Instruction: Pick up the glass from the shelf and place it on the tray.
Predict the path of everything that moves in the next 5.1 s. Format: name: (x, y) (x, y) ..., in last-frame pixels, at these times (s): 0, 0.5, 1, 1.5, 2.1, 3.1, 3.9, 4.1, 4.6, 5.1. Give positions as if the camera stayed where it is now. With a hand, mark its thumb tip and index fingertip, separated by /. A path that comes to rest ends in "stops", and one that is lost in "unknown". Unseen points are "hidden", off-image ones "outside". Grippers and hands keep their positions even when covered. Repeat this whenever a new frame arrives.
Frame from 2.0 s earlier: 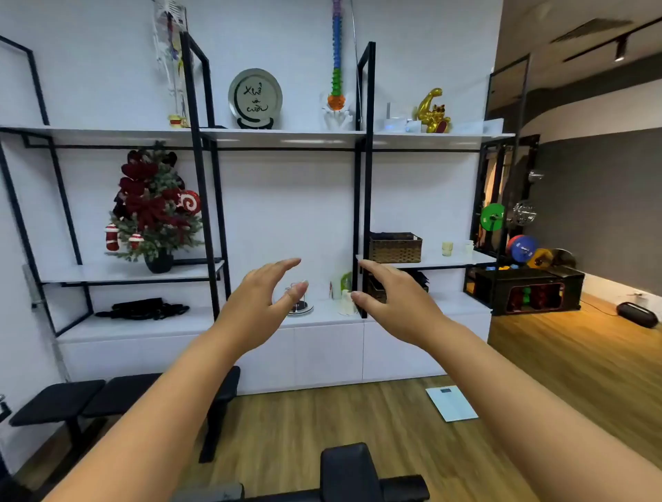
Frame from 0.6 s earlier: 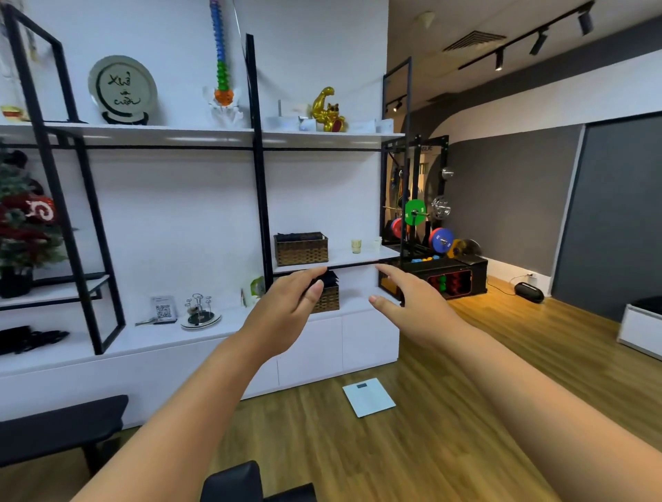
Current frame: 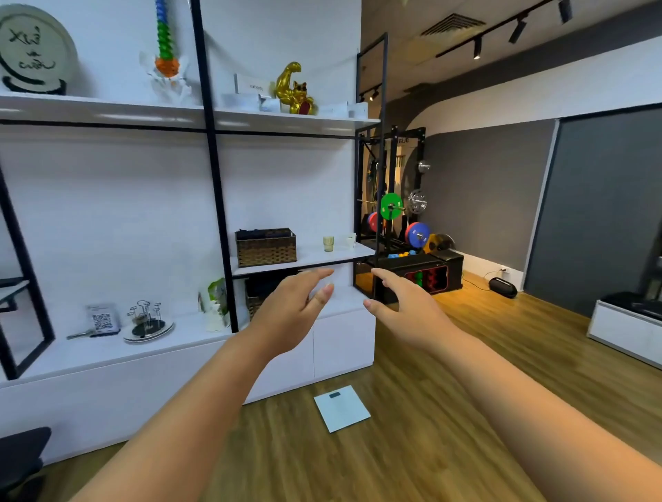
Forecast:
left hand: (329, 285)/(331, 267) (338, 250)/(340, 241) (349, 233)/(349, 225) (355, 219)/(352, 214) (336, 212)/(333, 210) (331, 217)/(324, 214) (326, 231)/(319, 224) (324, 237)/(317, 230) (320, 246)/(314, 239) (323, 244)/(317, 239)
right hand: (366, 298)/(374, 265) (365, 250)/(370, 234) (366, 231)/(368, 219) (372, 222)/(371, 212) (354, 214)/(355, 206) (341, 222)/(342, 214) (332, 234)/(339, 228) (328, 238)/(337, 233) (324, 243)/(330, 240) (326, 244)/(332, 240)

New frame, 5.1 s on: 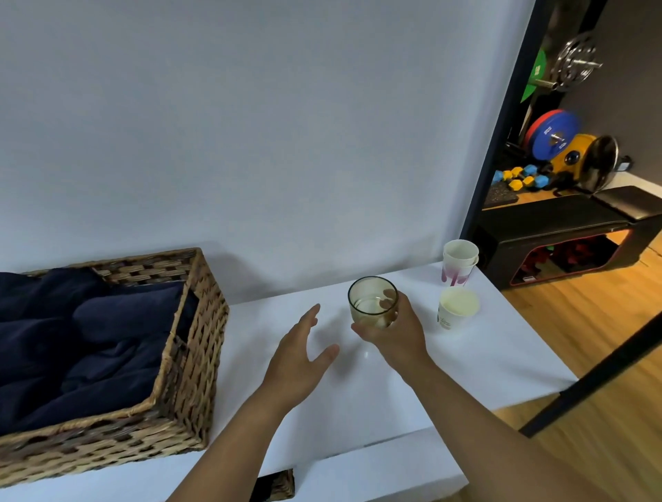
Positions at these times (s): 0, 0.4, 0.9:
smoky amber ridged glass: (372, 304) (387, 300) (316, 376)
left hand: (335, 341)/(318, 303) (351, 327)/(336, 295) (363, 461)/(300, 367)
right hand: (353, 328)/(383, 296) (366, 334)/(399, 291) (290, 473)/(324, 372)

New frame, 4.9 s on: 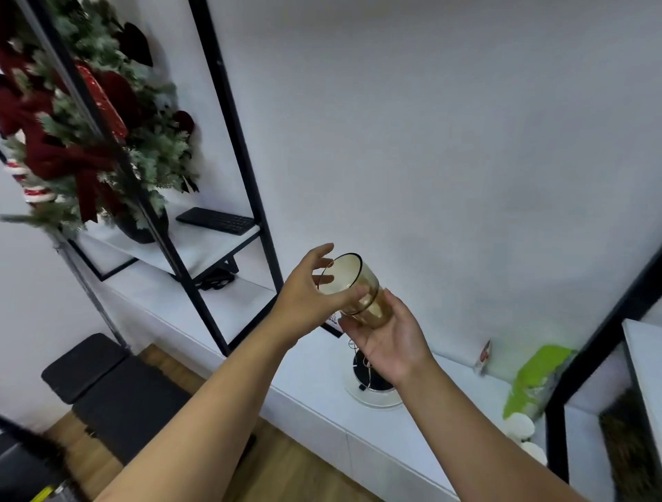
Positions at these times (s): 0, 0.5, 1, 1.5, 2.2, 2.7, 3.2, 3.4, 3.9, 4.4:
smoky amber ridged glass: (355, 289) (376, 303) (373, 328) (367, 348) (367, 361) (368, 366) (375, 365) (379, 364) (388, 361) (385, 364)
metal cup rack with round black base: (370, 373) (370, 373) (370, 373) (370, 373) (379, 360) stops
left hand: (367, 289)/(336, 242) (363, 316)/(357, 282) (338, 317)/(342, 313) (346, 340)/(352, 329) (357, 351)/(361, 339) (357, 351)/(360, 342) (360, 357)/(363, 347) (362, 362)/(365, 351) (365, 368)/(365, 351) (362, 367)/(361, 346)
right hand: (377, 293)/(358, 292) (393, 304)/(391, 306) (370, 328)/(400, 315) (359, 356)/(378, 335) (361, 372)/(375, 351) (364, 378)/(375, 356) (367, 379)/(381, 352) (372, 378)/(387, 350) (382, 376)/(394, 349) (380, 377)/(391, 351)

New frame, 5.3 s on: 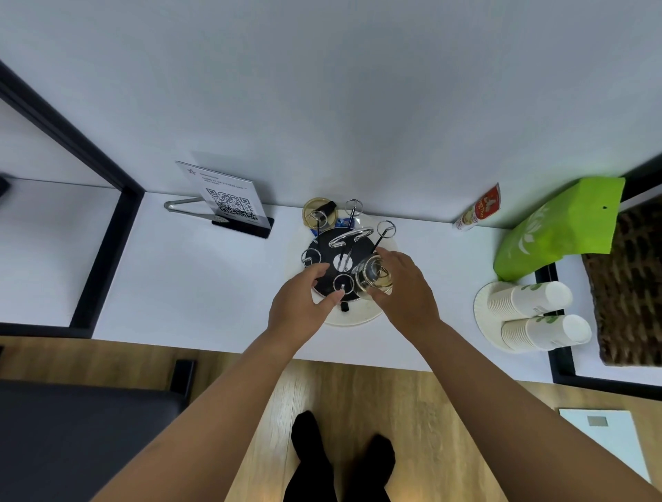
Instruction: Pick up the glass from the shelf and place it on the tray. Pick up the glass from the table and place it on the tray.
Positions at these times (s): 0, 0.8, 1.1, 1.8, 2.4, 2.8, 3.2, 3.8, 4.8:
smoky amber ridged glass: (373, 273) (377, 271) (377, 275) (388, 302) (388, 302) (388, 302) hidden hidden hidden
left hand: (341, 291)/(327, 265) (339, 296)/(326, 266) (326, 287)/(317, 267) (366, 292)/(343, 226) unknown
right hand: (371, 290)/(380, 251) (374, 291)/(384, 248) (377, 293)/(385, 246) (415, 294)/(429, 215) unknown

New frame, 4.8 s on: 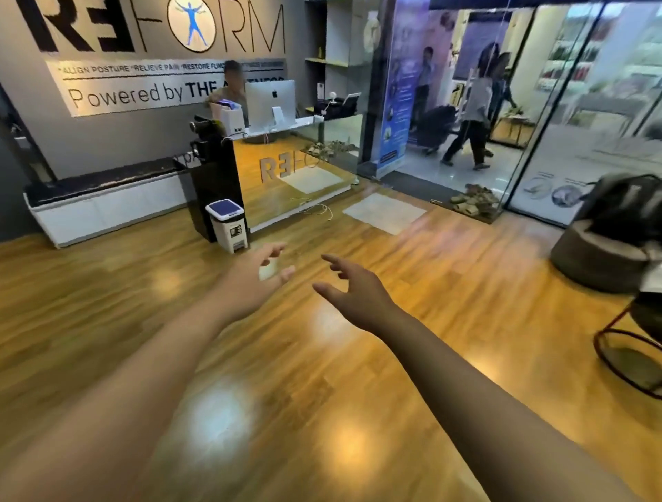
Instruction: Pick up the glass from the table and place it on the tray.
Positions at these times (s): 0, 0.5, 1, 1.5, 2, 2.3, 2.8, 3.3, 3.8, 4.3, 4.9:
left hand: (298, 267)/(293, 243) (414, 217)/(413, 202) (470, 189)/(471, 178) (513, 165)/(520, 156) (572, 169)/(582, 162) (609, 169)/(618, 162) (647, 171)/(658, 164) outside outside outside outside
right hand: (321, 282)/(330, 252) (432, 227)/(442, 213) (480, 199)/(493, 191) (529, 177)/(552, 173) (595, 184)/(621, 181) (631, 186)/(657, 184) outside outside outside outside outside

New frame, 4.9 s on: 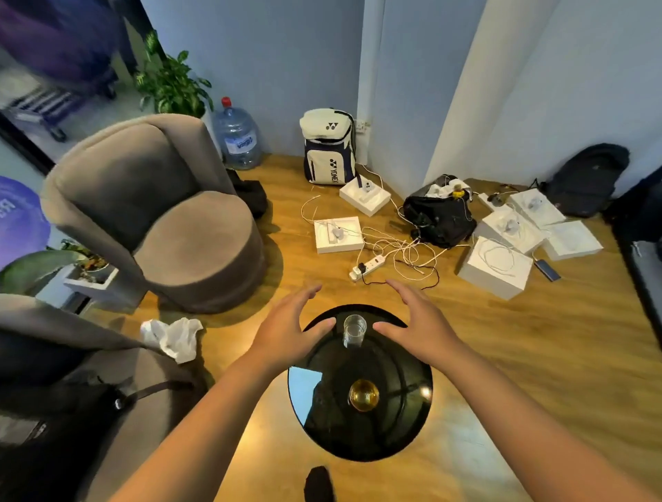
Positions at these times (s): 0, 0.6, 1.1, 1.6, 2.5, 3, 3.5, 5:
clear glass: (355, 329) (355, 329) (355, 329) (358, 328) (453, 306) outside hidden hidden
left hand: (335, 317)/(321, 280) (339, 321)/(331, 280) (366, 340)/(356, 300) (364, 339)/(357, 304) (474, 330)/(476, 260) outside unknown
right hand: (373, 323)/(385, 274) (362, 324)/(377, 297) (363, 346)/(378, 320) (367, 348)/(384, 325) (433, 325)/(464, 293) outside unknown

